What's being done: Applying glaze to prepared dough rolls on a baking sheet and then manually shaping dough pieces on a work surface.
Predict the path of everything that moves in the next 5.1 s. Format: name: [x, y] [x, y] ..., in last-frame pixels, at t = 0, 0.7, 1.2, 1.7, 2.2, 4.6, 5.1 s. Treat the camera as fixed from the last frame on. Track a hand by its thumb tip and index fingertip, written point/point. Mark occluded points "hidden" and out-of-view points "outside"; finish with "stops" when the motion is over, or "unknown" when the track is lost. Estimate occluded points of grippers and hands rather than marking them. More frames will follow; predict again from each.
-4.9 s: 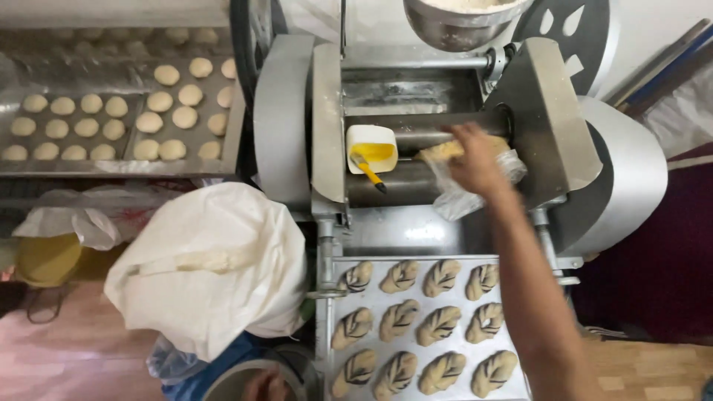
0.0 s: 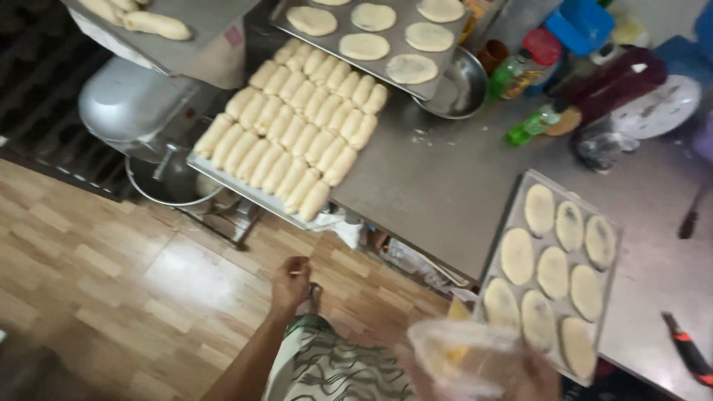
clear plastic bag of yellow crumbs: [466, 354] [425, 182] [513, 239] [576, 279] [589, 320] [70, 226] [254, 171]
baking tray of tightly packed dough logs: [292, 128] [279, 128] [298, 155] [419, 202] [443, 197] stops
left hand: [304, 266]/[307, 261] [245, 187]/[216, 170] [270, 230]/[241, 210] [375, 277]/[357, 259] [371, 272]/[362, 262] unknown
right hand: [507, 350]/[503, 343] [474, 168]/[471, 165] [561, 229]/[562, 221] [682, 276]/[669, 289] [700, 342]/[672, 336] [86, 178]/[77, 173] [276, 126]/[271, 124]

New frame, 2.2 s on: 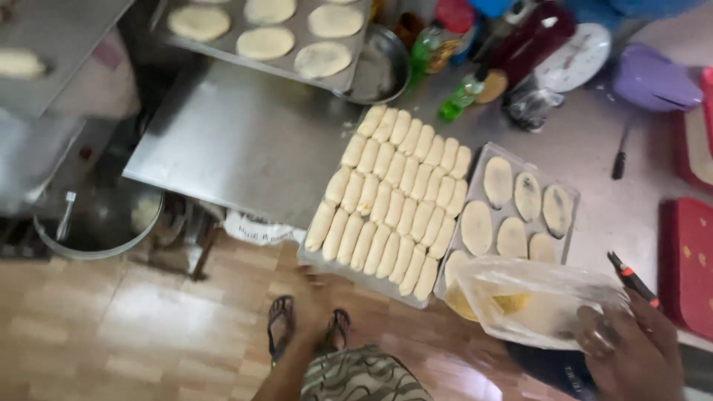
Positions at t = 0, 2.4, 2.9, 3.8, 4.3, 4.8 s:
clear plastic bag of yellow crumbs: [535, 301] outside [147, 223] [346, 136] [316, 118] [321, 108]
baking tray of striped dough twists: hidden hidden hidden [176, 188] [201, 142] [205, 132]
striped dough twist: hidden hidden hidden [256, 124] [282, 111] [272, 94]
striped dough twist: hidden hidden hidden [241, 164] [262, 150] [251, 132]
striped dough twist: hidden hidden hidden [194, 155] [220, 131] [212, 115]
striped dough twist: hidden hidden hidden [208, 114] [240, 92] [232, 77]
right hand: [636, 304]/[611, 304] outside [155, 168]/[146, 168] [383, 97]/[388, 97] [343, 93]/[342, 93] [366, 100]/[372, 76]

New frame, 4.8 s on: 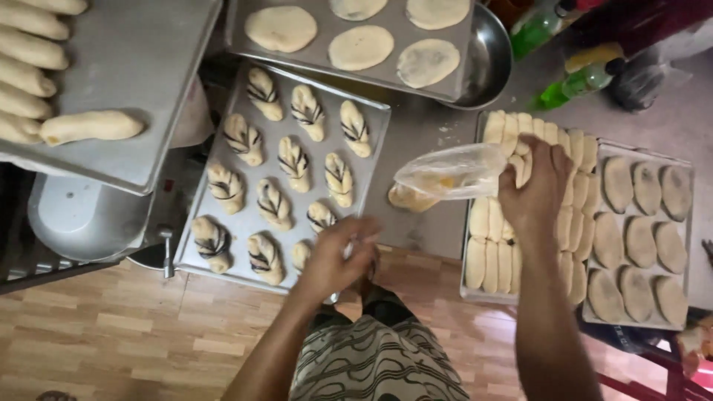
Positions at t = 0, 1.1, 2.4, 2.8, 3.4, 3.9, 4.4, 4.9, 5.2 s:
clear plastic bag of yellow crumbs: [446, 176] [425, 154] [441, 169] [427, 177] [435, 181] [419, 178] [437, 177] [437, 177] [424, 172]
striped dough twist: [354, 128] [354, 128] [354, 128] [354, 128] [354, 128] [354, 128] [350, 116] [373, 124] [452, 161]
left hand: [379, 241]/[381, 231] [429, 162]/[439, 147] [456, 181]/[454, 176] [417, 159]/[424, 148] [422, 194]/[424, 157] [398, 147]/[398, 142] [333, 141]/[334, 130] [340, 153]/[341, 137] [397, 162]/[399, 146]
right hand: [508, 173]/[519, 145] [455, 163]/[454, 161] [467, 159]/[452, 144] [458, 159]/[445, 149] [455, 188]/[459, 163] [432, 147]/[430, 131] [346, 123]/[359, 112] [373, 130]/[380, 117] [443, 165]/[454, 149]

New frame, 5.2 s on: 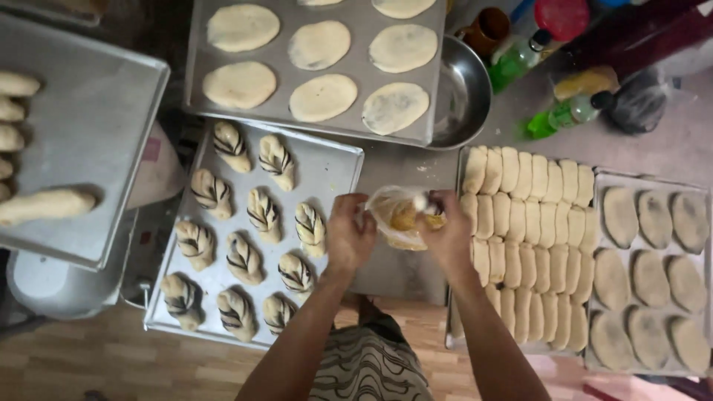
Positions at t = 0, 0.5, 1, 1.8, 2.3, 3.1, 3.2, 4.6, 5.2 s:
striped dough twist: [424, 208] [408, 216] [447, 206] [322, 175] [325, 169] [321, 161] [320, 162] [324, 170] [324, 170]
striped dough twist: [311, 228] [311, 219] [309, 220] [299, 242] [276, 257] [290, 279] [291, 278] [410, 218] [432, 202]
left hand: [363, 215]/[365, 199] [323, 223]/[305, 206] [322, 223]/[298, 206] [300, 241]/[284, 237] [272, 257]/[258, 251] [287, 275]/[277, 276] [287, 276]/[278, 277] [381, 258]/[382, 250] [386, 267]/[389, 253]
right hand: [414, 214]/[425, 197] [397, 234]/[405, 227] [466, 205]/[465, 204] [321, 168]/[327, 156] [331, 162]/[336, 159] [319, 184]/[330, 160] [312, 188]/[335, 153] [402, 240]/[405, 236] [450, 199]/[449, 195]

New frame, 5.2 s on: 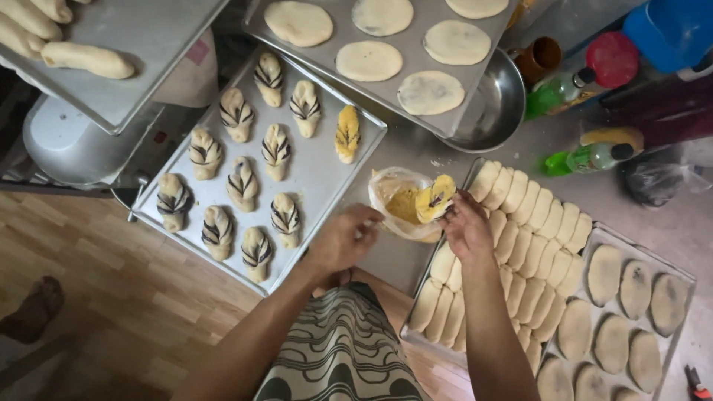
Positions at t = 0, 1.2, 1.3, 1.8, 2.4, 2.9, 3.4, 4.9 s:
clear plastic bag of yellow crumbs: [405, 203] [405, 203] [405, 203] [405, 203] [405, 203] [391, 198] [409, 204] [406, 205]
striped dough twist: [436, 197] [314, 176] stops
striped dough twist: [275, 151] [275, 151] [275, 151] [274, 139] [385, 178] [399, 203] [414, 210] [429, 189]
left hand: [374, 230]/[381, 220] [305, 237]/[309, 223] [291, 247]/[304, 231] [227, 198]/[241, 193] [328, 204]/[335, 199] [368, 209]/[381, 202] [386, 223]/[407, 203] [382, 236]/[380, 232]
right hand: [454, 196]/[455, 193] [311, 169]/[305, 156] [305, 165]/[298, 152] [262, 148]/[274, 135] [383, 169]/[395, 160] [416, 210]/[410, 191] [438, 225]/[439, 212] [427, 191]/[430, 185]

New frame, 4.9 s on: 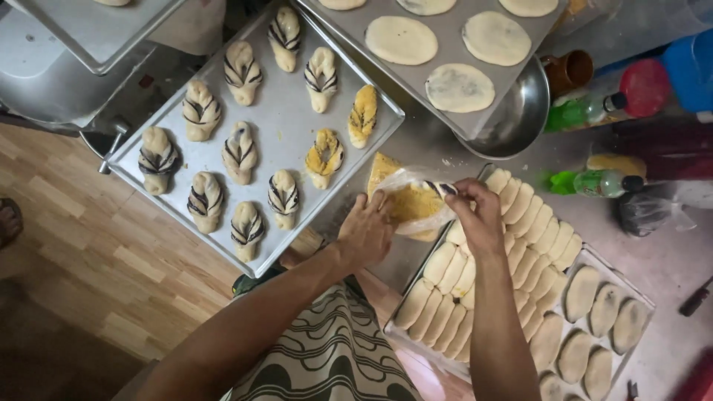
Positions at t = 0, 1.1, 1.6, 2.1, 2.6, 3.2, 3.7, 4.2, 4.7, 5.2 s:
striped dough twist: [443, 192] [435, 196] [314, 147] [291, 124] stops
striped dough twist: [321, 78] [321, 78] [321, 78] [321, 78] [321, 61] [322, 80] [408, 205] [399, 196] [387, 200] [384, 201]
left hand: [388, 234]/[384, 227] [401, 201]/[397, 166] [308, 126]/[310, 115] [275, 64]/[281, 65] [295, 27]/[286, 9] [286, 125]/[299, 112] [382, 194]/[385, 167] [393, 179]/[392, 172] [378, 180]/[378, 171] [381, 180]/[384, 170]
right hand: [444, 195]/[448, 189] [452, 201]/[451, 188] [319, 164]/[337, 154] [306, 145]/[311, 130] [302, 62]/[329, 61] [315, 79]/[323, 68] [426, 198]/[433, 193] [402, 203]/[404, 199] [384, 195]/[389, 186] [380, 192]/[386, 187]

